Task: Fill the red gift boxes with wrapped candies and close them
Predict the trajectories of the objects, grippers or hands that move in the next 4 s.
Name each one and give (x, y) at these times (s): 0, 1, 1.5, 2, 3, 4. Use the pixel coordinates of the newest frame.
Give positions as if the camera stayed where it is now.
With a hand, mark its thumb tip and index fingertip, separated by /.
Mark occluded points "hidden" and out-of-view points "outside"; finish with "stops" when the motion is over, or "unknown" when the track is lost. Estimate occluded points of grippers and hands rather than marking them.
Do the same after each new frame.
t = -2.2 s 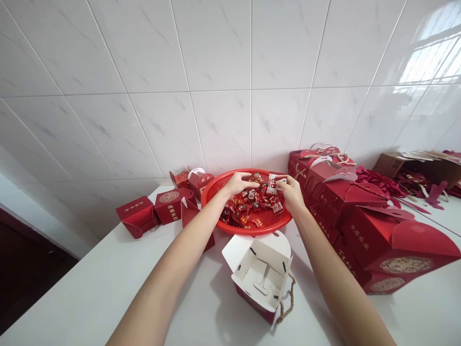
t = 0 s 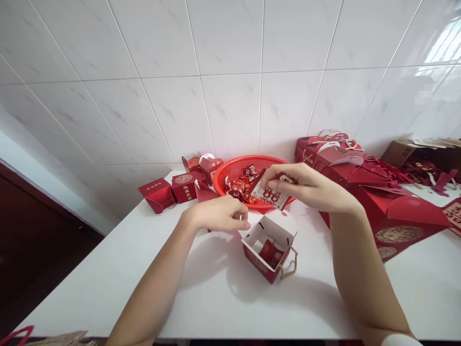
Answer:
red gift box with rope handles: (268, 249) (270, 248) (275, 251) (276, 256) stops
white and red candy packet: (272, 193) (261, 242) (261, 242) hidden hidden hidden
left hand: (249, 226)/(241, 231) (243, 246)/(244, 229) (249, 253)/(252, 244) (263, 268)/(265, 256) (268, 259)/(273, 236) (277, 237)/(285, 207)
right hand: (269, 184)/(262, 193) (281, 224)/(266, 207) (300, 244)/(283, 218) (278, 244)/(272, 229) (290, 229)/(299, 253) (317, 251)/(314, 236)

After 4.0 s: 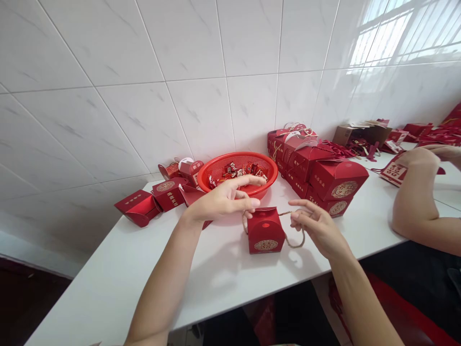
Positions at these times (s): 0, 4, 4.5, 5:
left hand: (261, 204)/(264, 185) (300, 214)/(305, 224) unknown
right hand: (291, 210)/(289, 203) (242, 252)/(245, 256) (237, 279)/(233, 283) (236, 274)/(234, 277)

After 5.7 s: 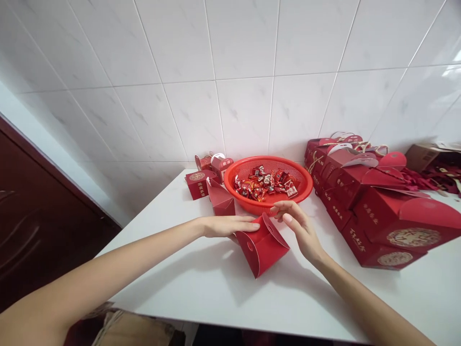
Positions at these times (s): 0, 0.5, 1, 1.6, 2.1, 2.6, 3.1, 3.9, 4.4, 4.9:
red gift box with gold lettering: (261, 244) (255, 247) (253, 253) (268, 253) (261, 253) (263, 250) (269, 242) stops
left hand: (264, 227)/(269, 229) (257, 232)/(256, 221) unknown
right hand: (282, 214)/(275, 209) (266, 241)/(255, 233) (258, 260)/(247, 242) (269, 228)/(281, 244) (285, 240)/(273, 222) (284, 235)/(273, 229) (290, 245)/(276, 223) (294, 199)/(291, 202) (272, 176)/(271, 179) (269, 185)/(267, 186)

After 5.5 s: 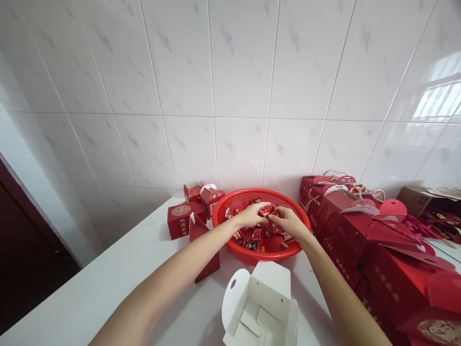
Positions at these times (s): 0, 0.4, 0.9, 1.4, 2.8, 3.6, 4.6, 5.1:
red plastic basket of candies: (261, 225) (261, 225) (261, 225) (261, 225) (261, 225) (264, 225) (265, 208) (269, 207)
handful of red wrapped candies: (268, 212) (279, 223) (278, 223) (271, 222) (279, 231) (268, 249) (268, 219) (286, 216)
left hand: (268, 221)/(272, 203) (262, 238)/(262, 226) (260, 257)/(262, 251) (272, 229)/(266, 225) (255, 257)/(252, 243) (256, 256)/(256, 250) (264, 223)/(263, 227) (264, 215)/(264, 204)
right hand: (268, 216)/(270, 217) (276, 212)/(277, 216) (275, 218)/(275, 220) (271, 220)/(273, 222) (274, 230)/(279, 226) (272, 261)/(268, 259) (269, 223)/(268, 225) (283, 212)/(284, 215)

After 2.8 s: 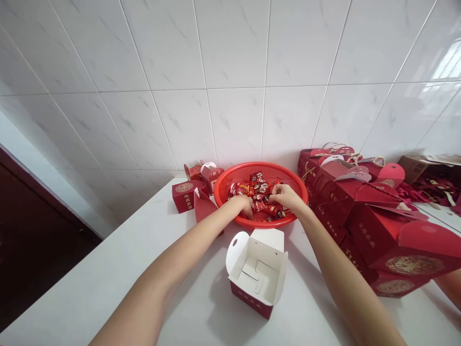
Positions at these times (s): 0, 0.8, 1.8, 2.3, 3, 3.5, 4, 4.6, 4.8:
red plastic basket of candies: (261, 195) (261, 196) (262, 181) (265, 179) (268, 179) (264, 177) stops
handful of red wrapped candies: (274, 200) (265, 216) (265, 191) (281, 187) (278, 195) (274, 193) (268, 191) (277, 191) (279, 192)
left hand: (253, 223)/(251, 212) (254, 222)/(254, 218) (261, 195)/(260, 198) (261, 187)/(260, 177) (259, 200)/(265, 193) (255, 190)/(256, 186) (260, 194)/(259, 187) (262, 205)/(268, 196) (265, 209)/(269, 203)
right hand: (270, 200)/(275, 196) (269, 225)/(265, 224) (266, 194)/(265, 196) (279, 183)/(280, 186) (274, 191)/(276, 193) (270, 186)/(273, 187) (266, 187)/(271, 188) (279, 183)/(281, 184) (279, 183)/(280, 185)

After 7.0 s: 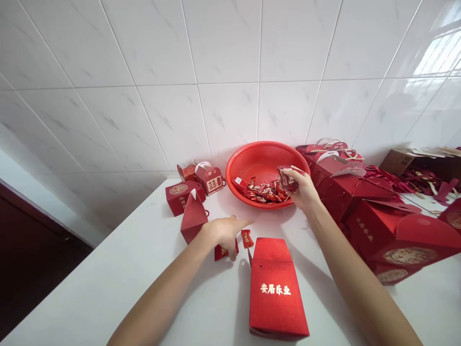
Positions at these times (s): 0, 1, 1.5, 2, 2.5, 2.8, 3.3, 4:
red plastic basket of candies: (267, 175) (267, 175) (267, 175) (267, 175) (261, 187) (256, 192) (259, 193) (261, 191)
handful of red wrapped candies: (288, 181) (302, 173) (303, 173) (299, 175) (282, 185) (279, 189) (279, 191) (268, 194)
left hand: (229, 262)/(250, 224) (270, 201)/(271, 205) (267, 204)/(267, 199) (267, 202)/(265, 201) (264, 213)/(268, 207) (265, 208)/(266, 198) (259, 189)/(258, 190) (261, 182)/(250, 200)
right hand: (281, 170)/(285, 171) (296, 161)/(300, 164) (295, 161)/(298, 163) (291, 163)/(297, 164) (273, 175)/(279, 177) (270, 178)/(274, 180) (271, 180)/(276, 183) (260, 193)/(260, 189)

